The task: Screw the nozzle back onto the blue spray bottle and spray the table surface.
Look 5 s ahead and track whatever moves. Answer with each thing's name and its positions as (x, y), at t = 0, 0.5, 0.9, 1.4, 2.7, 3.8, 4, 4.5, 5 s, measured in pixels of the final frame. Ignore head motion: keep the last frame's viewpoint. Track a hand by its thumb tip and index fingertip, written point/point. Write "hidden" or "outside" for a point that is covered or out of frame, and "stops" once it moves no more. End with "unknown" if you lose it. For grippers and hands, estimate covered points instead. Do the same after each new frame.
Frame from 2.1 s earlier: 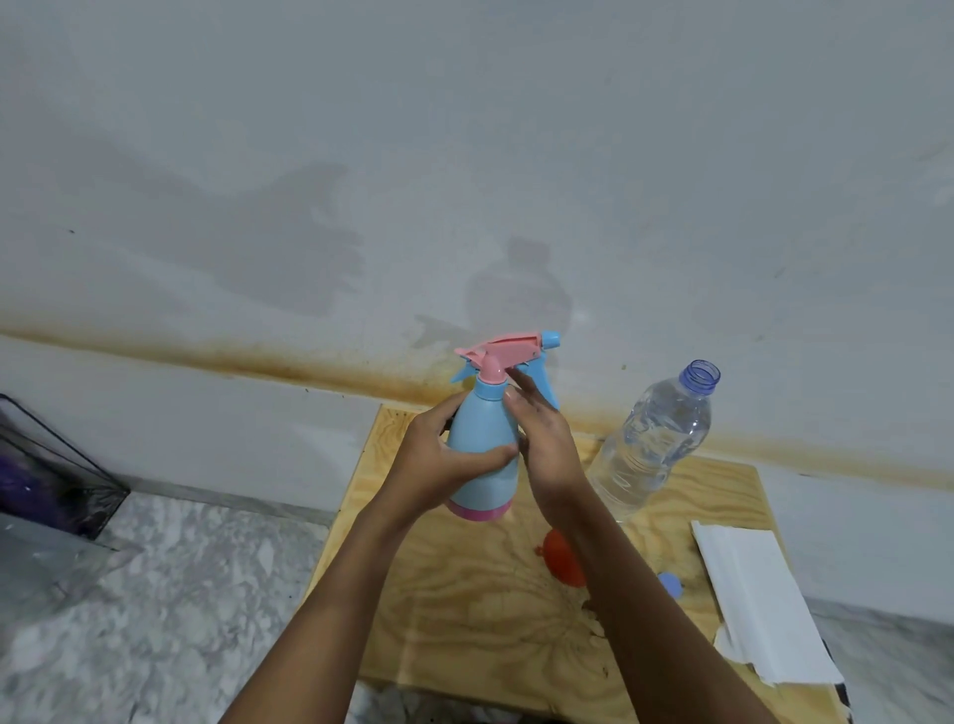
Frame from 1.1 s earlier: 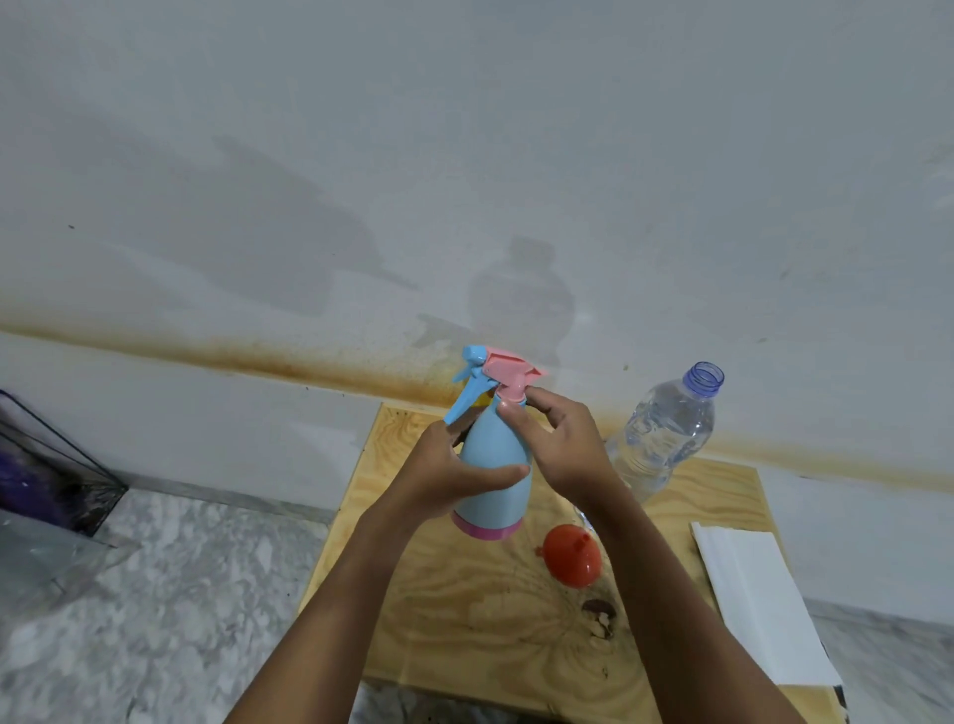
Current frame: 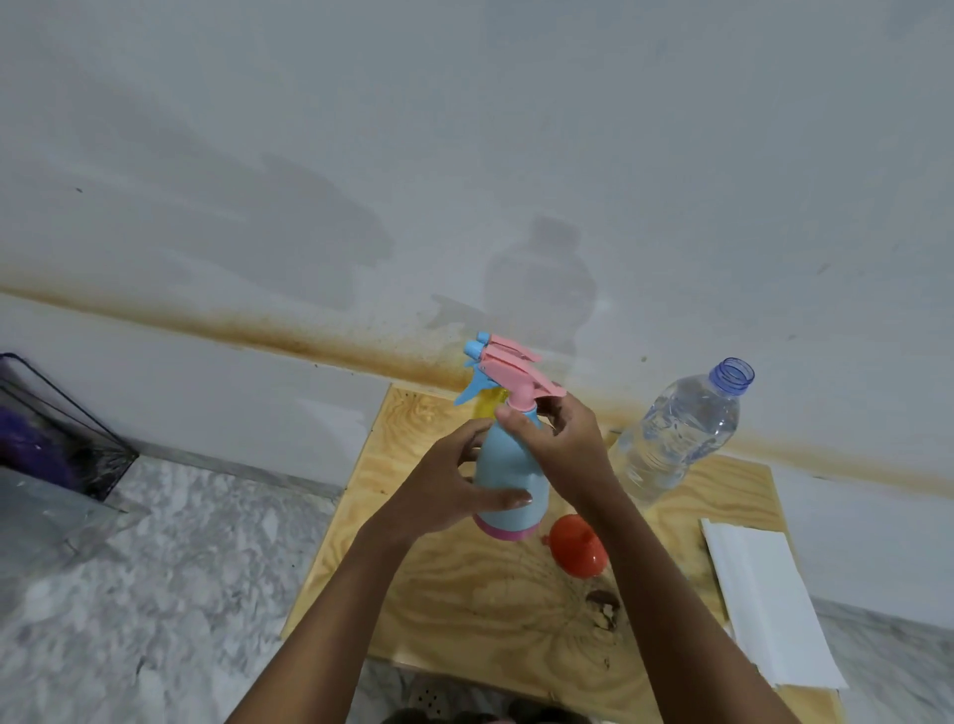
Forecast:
blue spray bottle with pink nozzle: (513, 463) (525, 498) (533, 552) (520, 544) (517, 539) (506, 503) (509, 501) (522, 533) (513, 525)
left hand: (527, 496)/(516, 432) (476, 515)/(446, 457) (446, 523)/(406, 485) stops
right hand: (498, 407)/(506, 388) (494, 416)/(484, 417) (469, 481)/(462, 480) (457, 481)/(457, 489) (453, 471)/(466, 490) (495, 442)/(476, 435) (502, 438)/(483, 437) (463, 469)/(456, 469) (454, 459)/(458, 465)

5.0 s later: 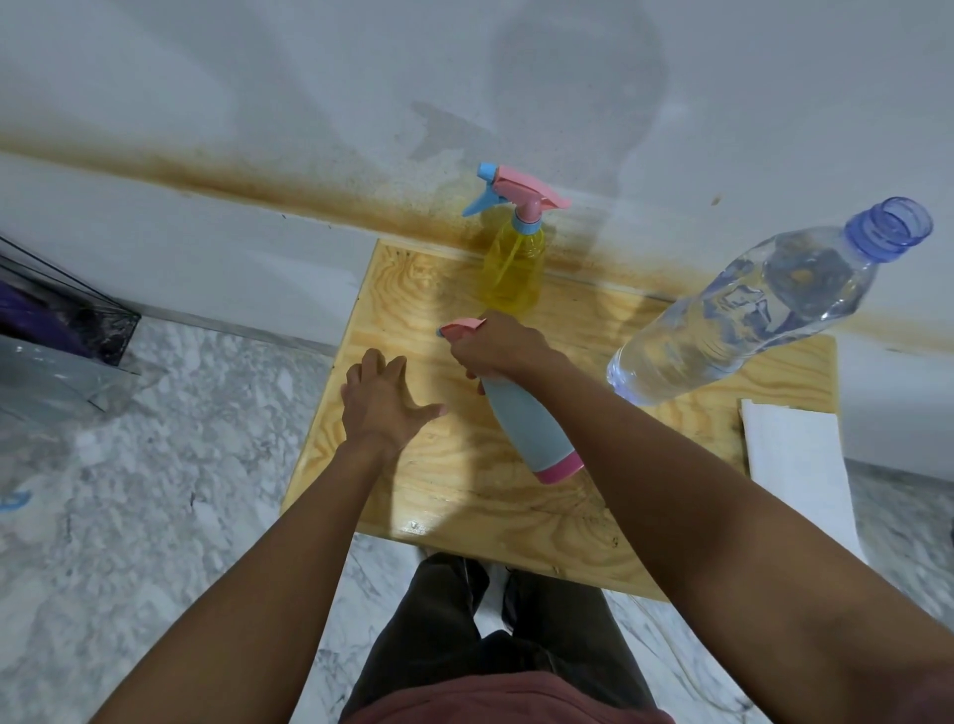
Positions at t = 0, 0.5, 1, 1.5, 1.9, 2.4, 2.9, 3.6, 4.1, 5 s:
blue spray bottle with pink nozzle: (523, 412) (529, 412) (536, 410) (535, 401) (536, 399) (536, 398) (539, 406) (545, 413) (555, 421) (541, 407)
right hand: (454, 337)/(459, 342) (450, 348)/(448, 357) (462, 342)/(458, 354) (458, 343)/(460, 348) (457, 336)/(462, 348) (453, 356)/(458, 346) (461, 360)/(473, 359) (455, 371)/(467, 362) (468, 374)/(469, 357) (471, 350)/(479, 360)

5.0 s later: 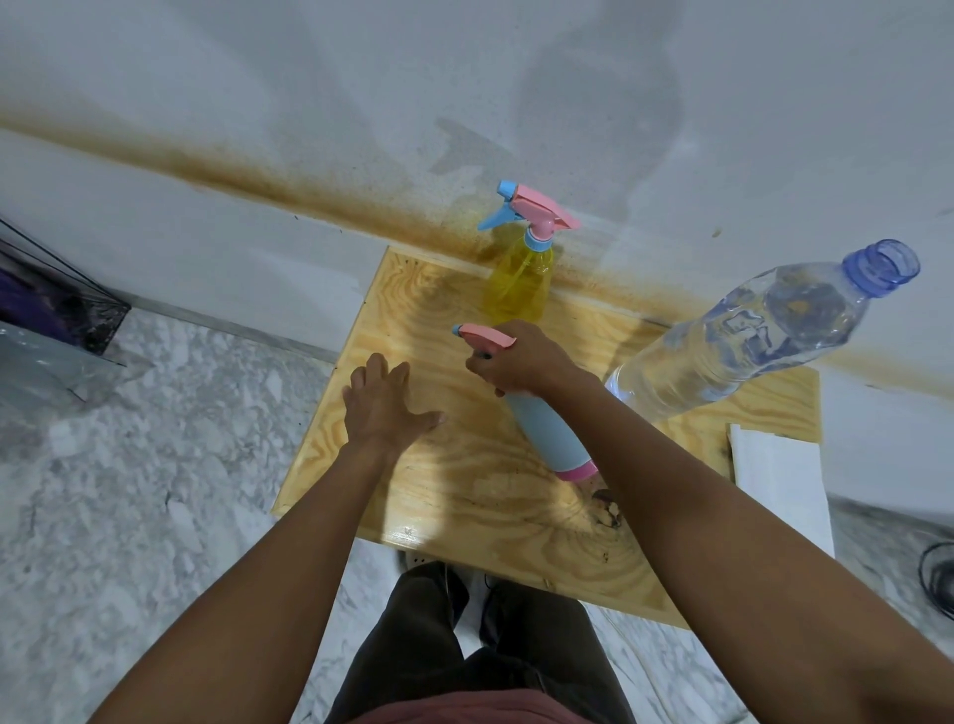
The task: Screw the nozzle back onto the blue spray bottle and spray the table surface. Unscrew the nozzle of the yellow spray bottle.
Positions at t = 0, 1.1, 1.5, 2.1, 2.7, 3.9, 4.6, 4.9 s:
blue spray bottle with pink nozzle: (543, 418) (533, 421) (530, 425) (543, 417) (442, 332) (440, 249) stops
yellow translucent spray bottle: (520, 287) (520, 287) (520, 287) (520, 287) (520, 287) (521, 285) (509, 328) (520, 316)
pink and blue spray nozzle with tube: (537, 212) (537, 212) (537, 212) (537, 212) (537, 212) (571, 194) (555, 161) (564, 141)
left hand: (447, 413)/(406, 370) (447, 414)/(405, 365) (447, 414)/(402, 364) (472, 412)/(423, 372) (476, 356)/(444, 301) (487, 310)/(426, 251) (541, 320)/(515, 256) (556, 306)/(530, 233)
right hand: (476, 359)/(485, 368) (464, 363)/(483, 345) (466, 367)/(482, 354) (478, 349)/(491, 351) (463, 311)/(490, 272) (554, 217)/(569, 226) (553, 200)/(529, 193) (553, 206)/(557, 164)

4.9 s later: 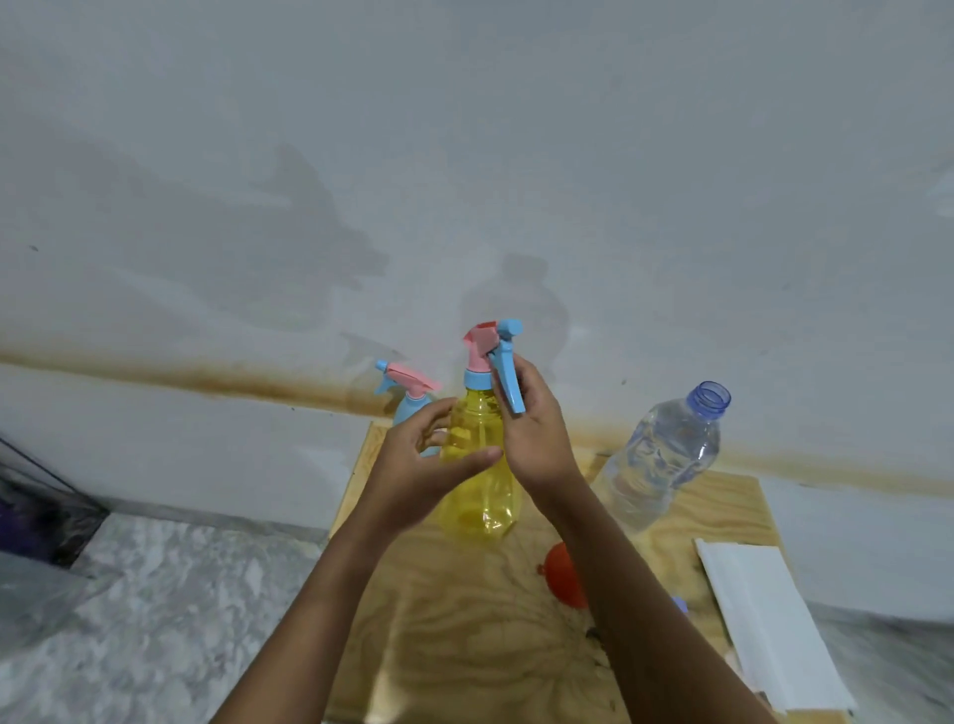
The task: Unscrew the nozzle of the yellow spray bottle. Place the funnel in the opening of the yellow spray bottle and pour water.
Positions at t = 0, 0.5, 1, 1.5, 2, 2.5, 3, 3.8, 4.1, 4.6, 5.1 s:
yellow translucent spray bottle: (480, 466) (481, 469) (479, 473) (480, 506) (488, 542) (483, 555) (484, 554) (491, 557) stops
pink and blue spray nozzle with tube: (489, 346) (512, 340) (519, 319) (588, 327) (519, 472) (507, 490) stops
red plastic funnel: (566, 575) (566, 575) (566, 575) (566, 575) (566, 575) (566, 575) (567, 565) (568, 571) (557, 532) (527, 497) (501, 505)
left hand: (500, 455)/(477, 405) (510, 459)/(483, 403) (506, 479)/(477, 425) (509, 525)/(473, 475) (517, 561)/(484, 505) (513, 569)/(486, 513) (508, 570)/(485, 514) (521, 569)/(488, 510) (523, 561)/(510, 484) (496, 485)/(499, 489) (472, 482)/(469, 498)
right hand: (489, 387)/(487, 360) (484, 378)/(496, 359) (521, 360)/(512, 351) (597, 355)/(577, 353) (531, 477)/(526, 499) (515, 501)/(516, 515) (565, 546)/(577, 523) (600, 556)/(600, 540) (587, 492)/(581, 486) (565, 462)/(542, 473) (545, 493)/(527, 495)

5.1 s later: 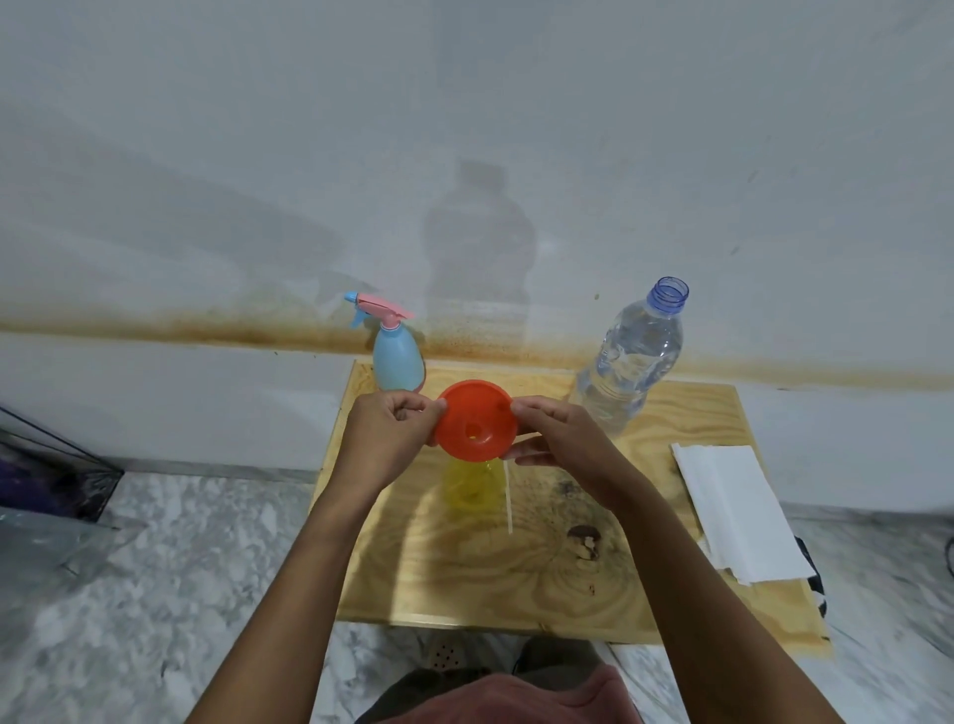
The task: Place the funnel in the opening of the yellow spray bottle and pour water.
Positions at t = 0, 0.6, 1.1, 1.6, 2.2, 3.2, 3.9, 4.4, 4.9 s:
large clear plastic water bottle: (629, 363) (629, 363) (629, 363) (633, 373) (628, 389) (630, 487) (619, 506) (627, 512) (633, 516)
right hand: (513, 403)/(497, 407) (553, 402)/(549, 395) (626, 369)/(680, 324) (607, 365)/(657, 311) (607, 370)/(637, 318) (582, 444)/(567, 370) (553, 460)/(534, 406) (553, 459)/(531, 416) (555, 461)/(531, 422)

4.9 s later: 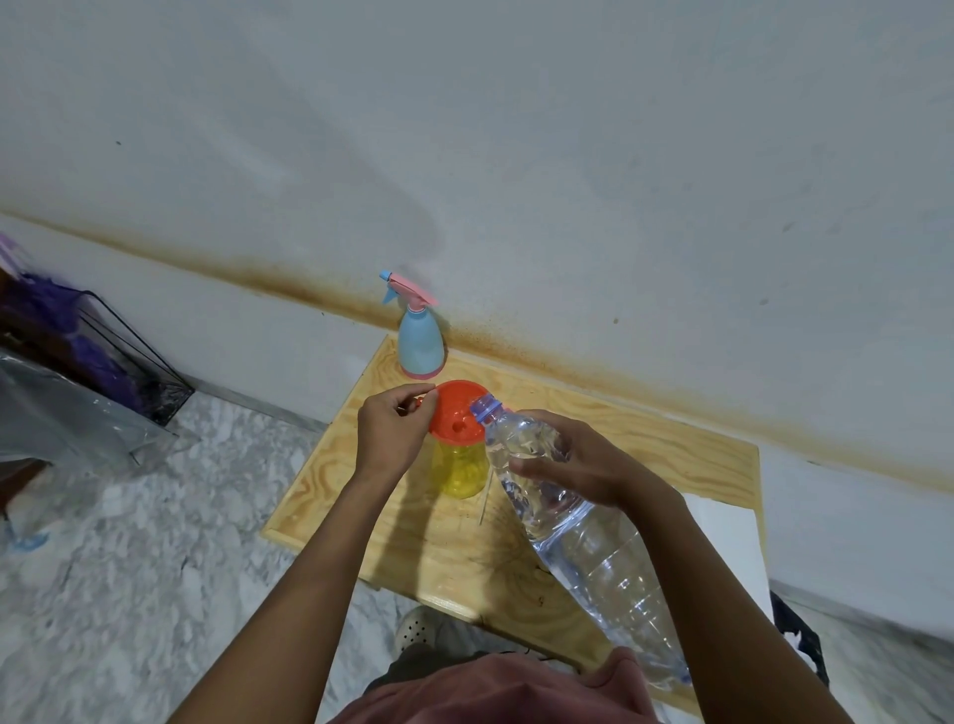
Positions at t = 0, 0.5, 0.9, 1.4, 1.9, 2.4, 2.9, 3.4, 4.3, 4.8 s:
red plastic funnel: (459, 412) (459, 414) (458, 413) (458, 414) (458, 413) (460, 412) (460, 412) (459, 410) (460, 414) (489, 409)
large clear plastic water bottle: (575, 533) (578, 535) (579, 536) (580, 537) (580, 534) (572, 500) (602, 393) (608, 378) (614, 371) (614, 371)
right hand: (512, 461)/(504, 422) (513, 463)/(503, 425) (514, 465)/(504, 423) (512, 463)/(504, 424) (510, 461)/(502, 422) (529, 445)/(535, 385) (596, 356)/(644, 319) (600, 351)/(653, 318) (482, 407)/(486, 399) (515, 400)/(513, 392)

